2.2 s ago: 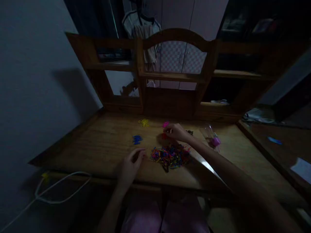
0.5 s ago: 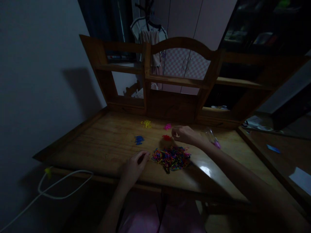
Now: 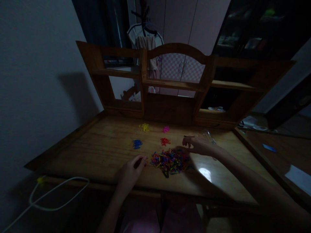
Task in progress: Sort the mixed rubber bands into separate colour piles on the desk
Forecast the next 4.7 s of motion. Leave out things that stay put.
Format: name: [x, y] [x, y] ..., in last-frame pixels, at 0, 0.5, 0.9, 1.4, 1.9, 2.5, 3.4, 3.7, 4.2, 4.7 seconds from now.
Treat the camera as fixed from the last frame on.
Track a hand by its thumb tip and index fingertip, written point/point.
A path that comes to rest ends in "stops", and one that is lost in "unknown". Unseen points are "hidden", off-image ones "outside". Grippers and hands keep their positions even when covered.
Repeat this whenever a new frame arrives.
pink rubber band: [183, 144] [176, 133] [167, 127] hidden hidden hidden hidden hidden hidden hidden
yellow rubber band: hidden hidden hidden hidden hidden hidden [159, 130] [145, 125] hidden hidden
left hand: [145, 159]/[147, 161] [146, 159]/[148, 160] [147, 158]/[148, 160] [151, 160]/[151, 153] [162, 167]/[161, 155] [157, 165]/[159, 162] [156, 163]/[156, 160] stops
right hand: [186, 149]/[184, 146] [181, 137]/[177, 135] [170, 127]/[169, 125] [192, 160]/[188, 152] [191, 171]/[185, 164] [189, 169]/[185, 167] [163, 131]/[160, 128] [150, 125]/[146, 124] [161, 146]/[157, 145] [160, 162]/[157, 162]

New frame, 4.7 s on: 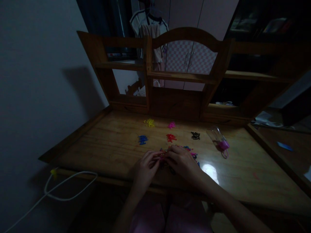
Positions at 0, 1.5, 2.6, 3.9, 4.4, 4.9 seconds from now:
pink rubber band: hidden [163, 156] [162, 155] [161, 158] [166, 134] [171, 121]
black rubber band: hidden hidden [165, 155] [184, 135] [194, 131] [194, 132]
left hand: [160, 160]/[163, 155] [160, 159]/[162, 155] [160, 159]/[161, 153] [162, 158]/[160, 151] [166, 136]/[166, 133] [170, 121]/[172, 121]
right hand: [166, 159]/[164, 158] [166, 158]/[165, 159] [166, 157]/[164, 159] [186, 135]/[186, 138] [198, 131]/[196, 133] [197, 131]/[196, 134]

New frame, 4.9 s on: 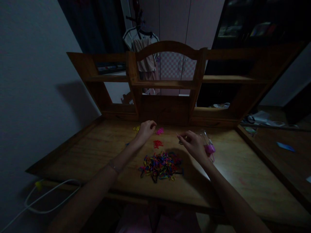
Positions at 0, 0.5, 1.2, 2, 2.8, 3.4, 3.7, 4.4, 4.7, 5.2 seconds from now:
black rubber band: hidden hidden hidden hidden [166, 159] [185, 139] [182, 139] hidden hidden hidden
black rubber band: hidden hidden hidden hidden hidden hidden hidden [175, 167] [179, 140] hidden
left hand: [156, 127]/[159, 127] [175, 140]/[176, 138] [159, 133]/[160, 132] [160, 169]/[162, 166] [154, 166]/[157, 161] [152, 181]/[158, 179] [157, 185]/[162, 182] [153, 182]/[156, 181] stops
right hand: [180, 136]/[180, 139] [175, 140]/[174, 141] [176, 141]/[175, 143] [168, 172]/[163, 167] [167, 160]/[168, 159] [187, 138]/[189, 138] [185, 139]/[184, 139] [185, 173]/[181, 173] [182, 143]/[181, 142] [173, 154]/[172, 152]

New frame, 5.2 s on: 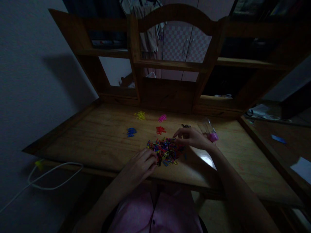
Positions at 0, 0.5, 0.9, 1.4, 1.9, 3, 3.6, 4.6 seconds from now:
black rubber band: hidden [167, 154] [176, 130] [184, 127] hidden hidden hidden hidden
left hand: [155, 165]/[158, 165] [156, 162]/[160, 159] [159, 166]/[163, 164] [162, 160]/[165, 160] [182, 126]/[180, 126] [159, 156]/[161, 153] [156, 157]/[158, 156] [163, 146]/[161, 142]
right hand: [177, 140]/[175, 138] [171, 155]/[169, 154] [180, 131]/[179, 131] [189, 127]/[187, 126] [194, 124]/[191, 122] [188, 127]/[184, 125] [187, 127]/[183, 126] [167, 148]/[165, 144]

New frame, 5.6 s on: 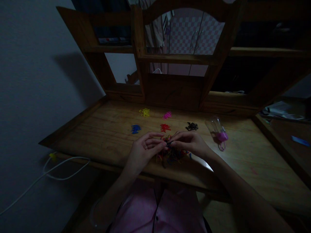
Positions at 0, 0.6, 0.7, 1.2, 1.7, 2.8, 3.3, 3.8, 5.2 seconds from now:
blue rubber band: [168, 144] [170, 146] [171, 145] [132, 124] [132, 127] hidden hidden hidden hidden
black rubber band: [170, 143] [173, 148] [173, 147] [169, 138] [175, 132] [184, 125] hidden hidden hidden
left hand: [166, 144]/[162, 136] [167, 149]/[161, 139] [167, 149]/[161, 140] [129, 126]/[124, 122] [128, 127]/[129, 125] [162, 165]/[165, 166] [155, 152]/[162, 148] [158, 152]/[163, 149] [175, 134]/[177, 134]
right hand: [174, 145]/[170, 143] [176, 151]/[174, 146] [176, 152]/[174, 147] [172, 141]/[171, 139] [178, 131]/[177, 133] [187, 124]/[184, 125] [175, 147]/[170, 143] [174, 144]/[174, 144] [190, 131]/[189, 132]

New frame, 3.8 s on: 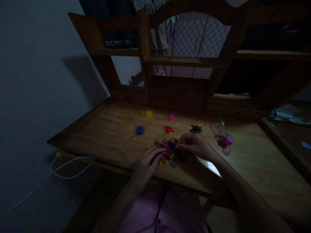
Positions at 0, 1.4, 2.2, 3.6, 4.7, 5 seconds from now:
blue rubber band: hidden hidden [181, 141] [172, 152] [141, 133] hidden
left hand: [161, 155]/[167, 151] [179, 136]/[181, 137] [165, 163]/[168, 164] [170, 155]/[170, 155] [140, 137]/[142, 136] [159, 150]/[163, 149]
right hand: [178, 147]/[178, 146] [194, 134]/[193, 134] [185, 140]/[186, 139] [177, 151]/[175, 152] [188, 133]/[185, 132] [184, 141]/[182, 140]

